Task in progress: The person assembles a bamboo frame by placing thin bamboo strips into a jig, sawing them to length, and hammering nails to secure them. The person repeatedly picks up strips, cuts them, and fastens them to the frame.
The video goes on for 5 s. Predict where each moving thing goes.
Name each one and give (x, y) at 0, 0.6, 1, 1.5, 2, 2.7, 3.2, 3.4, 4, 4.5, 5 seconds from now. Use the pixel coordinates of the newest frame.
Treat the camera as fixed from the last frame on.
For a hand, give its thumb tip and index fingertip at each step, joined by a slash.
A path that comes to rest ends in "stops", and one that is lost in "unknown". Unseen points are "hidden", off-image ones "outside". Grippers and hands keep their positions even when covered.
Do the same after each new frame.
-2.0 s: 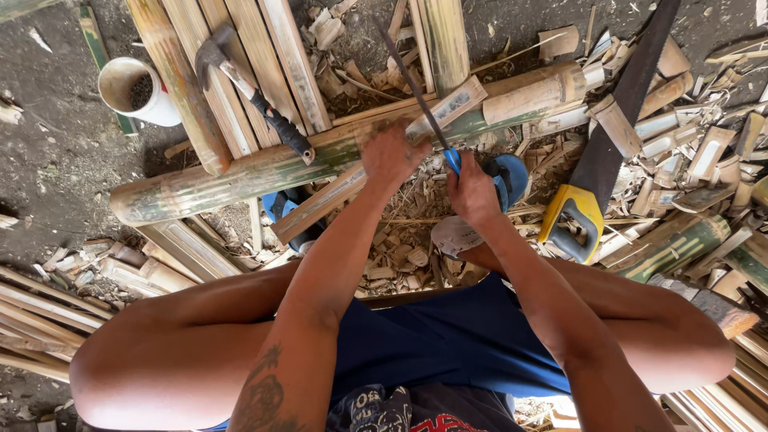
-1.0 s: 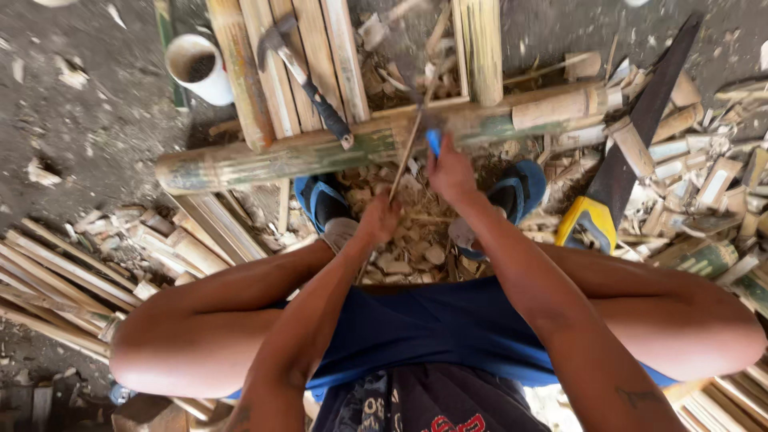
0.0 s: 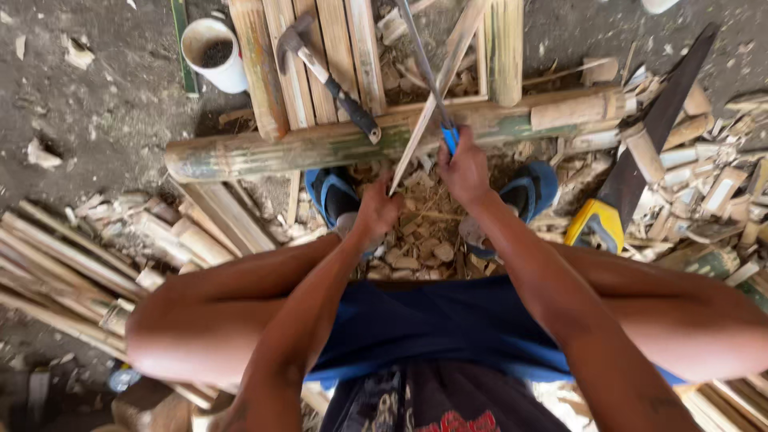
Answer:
machete with blue handle: (432, 82) (566, 76) (550, 79) (593, 85) stops
claw hammer with black grip: (328, 80) (328, 80) (328, 80) (328, 80) (328, 80) (328, 80) (328, 80) (328, 80) (302, 100) (300, 106) (405, 106)
bamboo slat with gray-white stripe: (434, 98) (560, 85) (468, 146) (414, 55) (398, 39) (399, 41) (396, 40) (397, 41) (397, 35) stops
left hand: (399, 196)/(396, 191) (495, 158)/(501, 151) (469, 149)/(460, 132) (398, 85)/(389, 73) (395, 88)/(400, 41) (403, 85)/(398, 37) (400, 87)/(396, 37) (398, 88)/(396, 37) (220, 55)/(218, 50) (224, 61)/(215, 57) (327, 61)/(332, 59)
right hand: (442, 147)/(453, 133) (561, 126)/(583, 114) (562, 115)/(572, 109) (417, 100)/(420, 101) (403, 85)/(406, 83) (403, 85)/(403, 80) (402, 86)/(403, 80) (404, 83)/(404, 76) (314, 121)/(317, 103) (316, 125)/(319, 106) (412, 124)/(413, 113)

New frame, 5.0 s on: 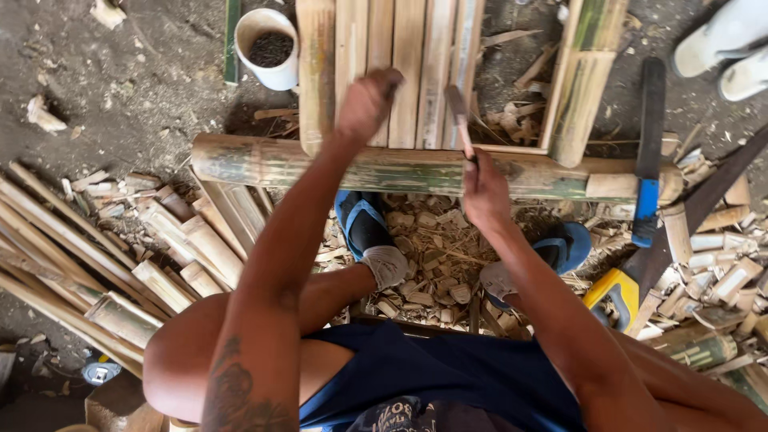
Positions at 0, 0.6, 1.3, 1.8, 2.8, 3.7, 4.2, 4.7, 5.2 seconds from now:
claw hammer with black grip: (469, 151) (495, 205) (491, 206) (484, 198) (383, 116) (414, 119) (512, 29) (494, 8) (520, 18)
left hand: (391, 80)/(397, 79) (450, 151)/(453, 149) (448, 147)/(468, 133) (453, 154)/(470, 122) (262, 41)/(258, 38) outside outside unknown
right hand: (466, 165)/(468, 153) (498, 215)/(500, 210) (494, 211)/(498, 205) (490, 209)/(492, 204) (373, 126)/(376, 128) (407, 118)/(406, 122) (516, 15)/(511, 25) outside/(496, 13) outside

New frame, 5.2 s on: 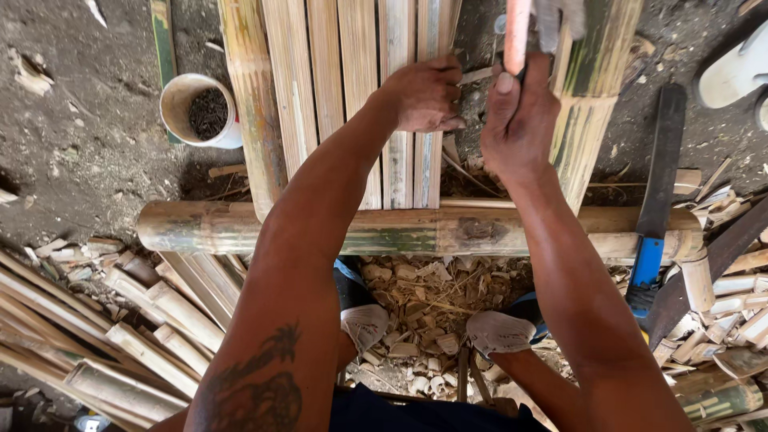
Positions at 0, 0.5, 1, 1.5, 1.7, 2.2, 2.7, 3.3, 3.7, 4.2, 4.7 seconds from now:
claw hammer with black grip: (515, 60) (469, 54) (500, 70) (438, 141) (378, 191) (372, 206) stops
pale yellow bamboo slat: hidden hidden hidden hidden hidden outside outside (311, 200) (509, 166) (498, 168) (504, 175)
left hand: (461, 134)/(436, 119) (452, 128)/(447, 118) (455, 134)/(433, 123) (329, 195)/(330, 187) (176, 249)/(169, 242) outside outside (312, 223)/(339, 193) (481, 188)/(521, 192) (476, 176)/(512, 181) (474, 208)/(520, 197)
right hand: (503, 80)/(499, 73) (479, 65)/(480, 60) (484, 62)/(489, 36) (428, 192)/(436, 177) (359, 243)/(357, 228) outside outside/(191, 417) (472, 287)/(482, 260) (497, 275)/(494, 273) (493, 265)/(489, 269) (496, 263)/(509, 265)

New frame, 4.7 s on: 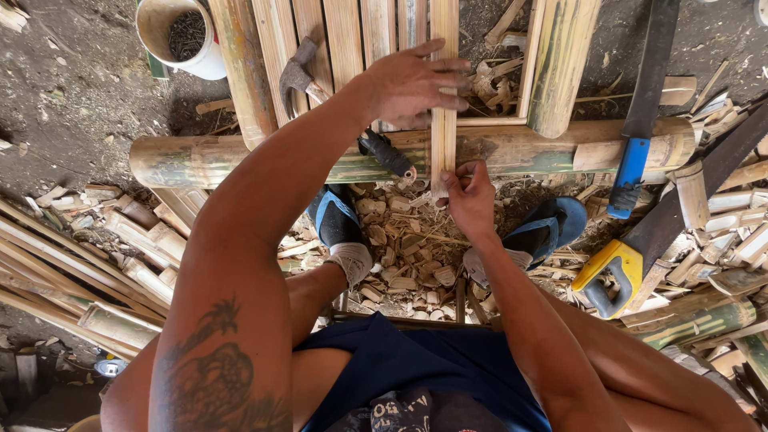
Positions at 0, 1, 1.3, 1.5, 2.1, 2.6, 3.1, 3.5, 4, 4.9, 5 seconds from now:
machete with blue handle: (644, 102) (644, 102) (644, 102) (624, 101) (575, 159) (555, 153) (644, 154) (649, 134) (594, 116) (631, 128) (631, 128)
pale yellow bamboo slat: (444, 78) (443, 69) (393, 73) (430, 151) (489, 195) (490, 197) (626, 166) (635, 148) (527, 208) (450, 39) (441, 35)
left hand: (419, 117)/(463, 101) (430, 134)/(460, 106) (471, 144)/(478, 99) (520, 147)/(490, 103) (570, 196)/(543, 157) (556, 204)/(535, 165) (540, 240)/(541, 216) (548, 233)/(545, 209) (534, 222)/(537, 196) (405, 150)/(396, 144) (402, 116)/(410, 86)
right hand: (444, 172)/(458, 174) (451, 180)/(462, 177) (567, 180)/(591, 165) (603, 171)/(630, 161) (575, 237)/(598, 220) (563, 236)/(579, 228) (615, 223)/(638, 214) (626, 205)/(649, 199) (598, 186)/(621, 177) (451, 108)/(459, 100) (444, 101)/(450, 94)

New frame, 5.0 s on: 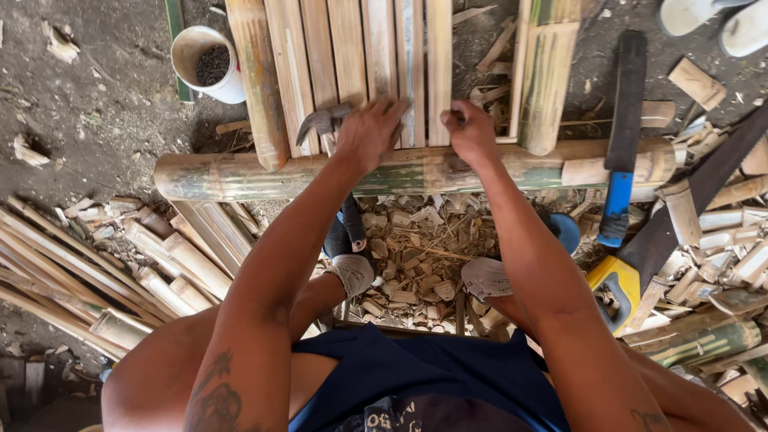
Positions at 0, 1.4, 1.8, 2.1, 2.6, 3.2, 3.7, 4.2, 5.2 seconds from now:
claw hammer with black grip: (336, 170) (336, 170) (336, 170) (326, 175) (323, 181) (418, 168) (483, 208) (471, 200) (481, 200)
left hand: (403, 125)/(410, 99) (440, 103)/(453, 40) (416, 78)/(417, 25) (226, 41)/(223, 34) (215, 69)/(214, 67) (292, 43)/(295, 42) (433, 147)/(435, 147) (434, 147)/(439, 139) (413, 132)/(456, 99)
right hand: (442, 114)/(448, 108) (440, 114)/(448, 108) (428, 113)/(435, 97) (313, 149)/(329, 129) (316, 153)/(333, 137) (413, 146)/(413, 138) (480, 210)/(484, 200) (469, 205)/(477, 196) (471, 198)/(482, 192)

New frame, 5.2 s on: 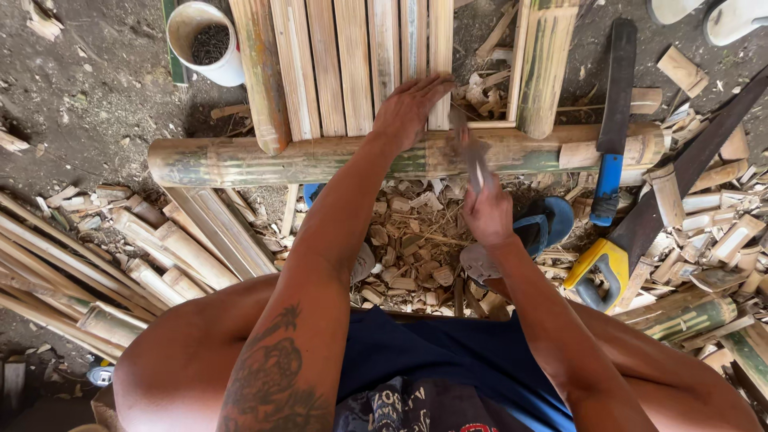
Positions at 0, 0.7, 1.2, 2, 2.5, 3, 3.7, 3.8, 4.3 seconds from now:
claw hammer with black grip: (480, 180) (324, 100) (314, 100) (317, 92) outside outside outside outside outside
left hand: (410, 114)/(453, 79) (229, 47)/(227, 35) (222, 46)/(215, 41) outside outside outside (458, 25)/(444, 21) (457, 28)/(438, 23) (451, 29)/(431, 26)
right hand: (469, 179)/(480, 173) (327, 108)/(335, 106) (316, 111)/(327, 110) (315, 99)/(326, 98) outside outside outside outside outside

